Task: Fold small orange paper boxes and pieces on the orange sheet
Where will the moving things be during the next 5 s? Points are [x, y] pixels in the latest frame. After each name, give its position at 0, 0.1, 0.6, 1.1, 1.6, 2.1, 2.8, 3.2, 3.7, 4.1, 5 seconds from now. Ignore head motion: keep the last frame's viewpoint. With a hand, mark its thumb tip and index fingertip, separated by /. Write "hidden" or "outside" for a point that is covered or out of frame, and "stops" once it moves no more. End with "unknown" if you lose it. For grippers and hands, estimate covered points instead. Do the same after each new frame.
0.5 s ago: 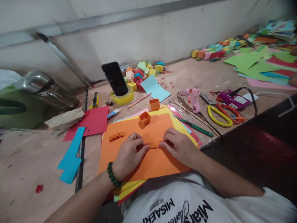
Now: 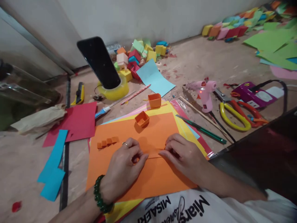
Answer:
small orange paper strip: [154, 153] [154, 153] [153, 153] [153, 153] [155, 156] [159, 161] [158, 155] [158, 157] [156, 153] [156, 152] [157, 154]
left hand: [144, 151]/[140, 161] [145, 151]/[140, 161] [144, 149]/[140, 161] [143, 153]/[147, 149] [141, 168]/[144, 167] [146, 161]/[147, 165] [148, 161]/[145, 170] [147, 160]/[142, 172] [147, 160]/[143, 171] [147, 159]/[143, 170] [149, 171]/[147, 169]
right hand: [162, 149]/[166, 154] [162, 148]/[167, 154] [161, 146]/[168, 153] [163, 146]/[160, 145] [176, 155]/[167, 156] [171, 159]/[165, 154] [167, 155]/[171, 158] [166, 156]/[167, 153] [164, 149]/[171, 152] [164, 147]/[172, 151] [166, 149]/[162, 142]

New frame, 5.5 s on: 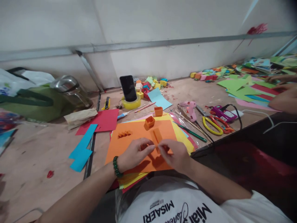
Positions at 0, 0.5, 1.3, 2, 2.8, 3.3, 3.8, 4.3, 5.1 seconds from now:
small orange paper strip: [158, 139] [154, 146] [157, 145] [158, 145] [157, 145] [156, 145] [156, 145] [160, 144] [154, 134]
left hand: [154, 145]/[150, 152] [151, 147]/[151, 144] [151, 145]/[150, 150] [151, 145]/[153, 148] [152, 144]/[149, 150] [151, 143]/[150, 149] [151, 145]/[151, 145] [154, 151]/[151, 152] [147, 136]/[149, 139]
right hand: [159, 149]/[158, 151] [161, 146]/[157, 149] [162, 143]/[163, 147] [163, 143]/[165, 146] [162, 143]/[165, 146] [162, 143]/[165, 146] [163, 142]/[161, 144] [174, 147]/[168, 151] [156, 132]/[161, 133]

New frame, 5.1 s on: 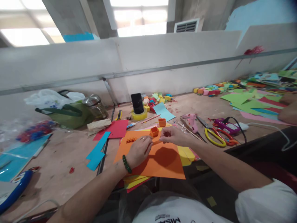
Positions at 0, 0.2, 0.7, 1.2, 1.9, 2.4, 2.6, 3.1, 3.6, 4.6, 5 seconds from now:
small orange paper strip: [156, 140] [149, 132] [146, 135] [149, 136] [150, 136] [150, 136] [147, 139] [140, 131] [144, 131] [142, 131] [142, 130]
left hand: [151, 142]/[152, 145] [151, 137]/[149, 139] [148, 135]/[145, 143] [152, 139]/[149, 144] [152, 140]/[151, 146] [151, 153]/[151, 150] [150, 139]/[148, 144] [145, 135]/[145, 137] [145, 136]/[146, 138] [144, 131]/[143, 139] [143, 131]/[143, 137]
right hand: [158, 139]/[163, 139] [151, 129]/[152, 129] [145, 132]/[146, 125] [146, 129]/[147, 124] [147, 130]/[148, 123] [148, 125]/[150, 121] [147, 130]/[146, 125] [146, 136]/[143, 138] [144, 134]/[148, 137] [144, 135]/[148, 137] [142, 138]/[147, 136]

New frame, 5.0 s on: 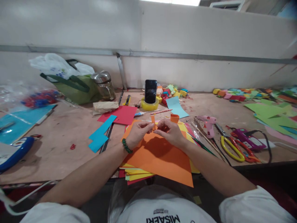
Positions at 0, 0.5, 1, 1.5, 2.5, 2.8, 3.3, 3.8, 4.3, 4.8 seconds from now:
small orange paper strip: [154, 121] [153, 121] [151, 123] [153, 123] [158, 126] [157, 126] [153, 122] [157, 127] [154, 131] [156, 128]
left hand: [156, 124]/[154, 130] [156, 124]/[153, 129] [157, 123]/[152, 131] [158, 126]/[153, 131] [160, 132]/[158, 133] [160, 130]/[157, 134] [157, 124]/[155, 128] [159, 131]/[155, 135] [158, 129]/[154, 133] [160, 131]/[157, 132]
right hand: [153, 130]/[158, 129] [153, 128]/[155, 133] [153, 128]/[156, 135] [154, 127]/[159, 136] [156, 126]/[158, 128] [156, 126]/[159, 131] [154, 128]/[157, 130] [156, 127]/[158, 128] [159, 130]/[154, 131] [156, 127]/[157, 128]

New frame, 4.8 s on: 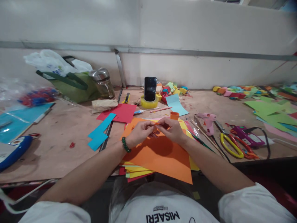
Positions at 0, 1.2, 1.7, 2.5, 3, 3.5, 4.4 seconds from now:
small orange paper strip: [155, 126] [151, 121] [151, 121] [153, 122] [154, 124] [153, 122] [156, 127]
left hand: [159, 129]/[157, 129] [159, 124]/[152, 127] [157, 122]/[153, 128] [157, 125]/[153, 130] [157, 124]/[151, 132] [158, 125]/[152, 128] [160, 127]/[156, 131]
right hand: [156, 125]/[157, 126] [155, 128]/[153, 129] [155, 128]/[153, 129] [154, 127]/[157, 129] [153, 128]/[158, 130] [153, 129]/[156, 133] [158, 125]/[155, 127]

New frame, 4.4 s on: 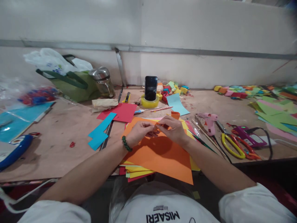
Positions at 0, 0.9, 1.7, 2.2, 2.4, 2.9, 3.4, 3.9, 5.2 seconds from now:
right hand: [158, 125]/[156, 126] [156, 124]/[158, 128] [158, 122]/[163, 127] [157, 124]/[161, 127] [157, 123]/[161, 128] [157, 126]/[162, 132] [156, 128]/[162, 135] [157, 125]/[158, 133] [159, 126]/[155, 129]

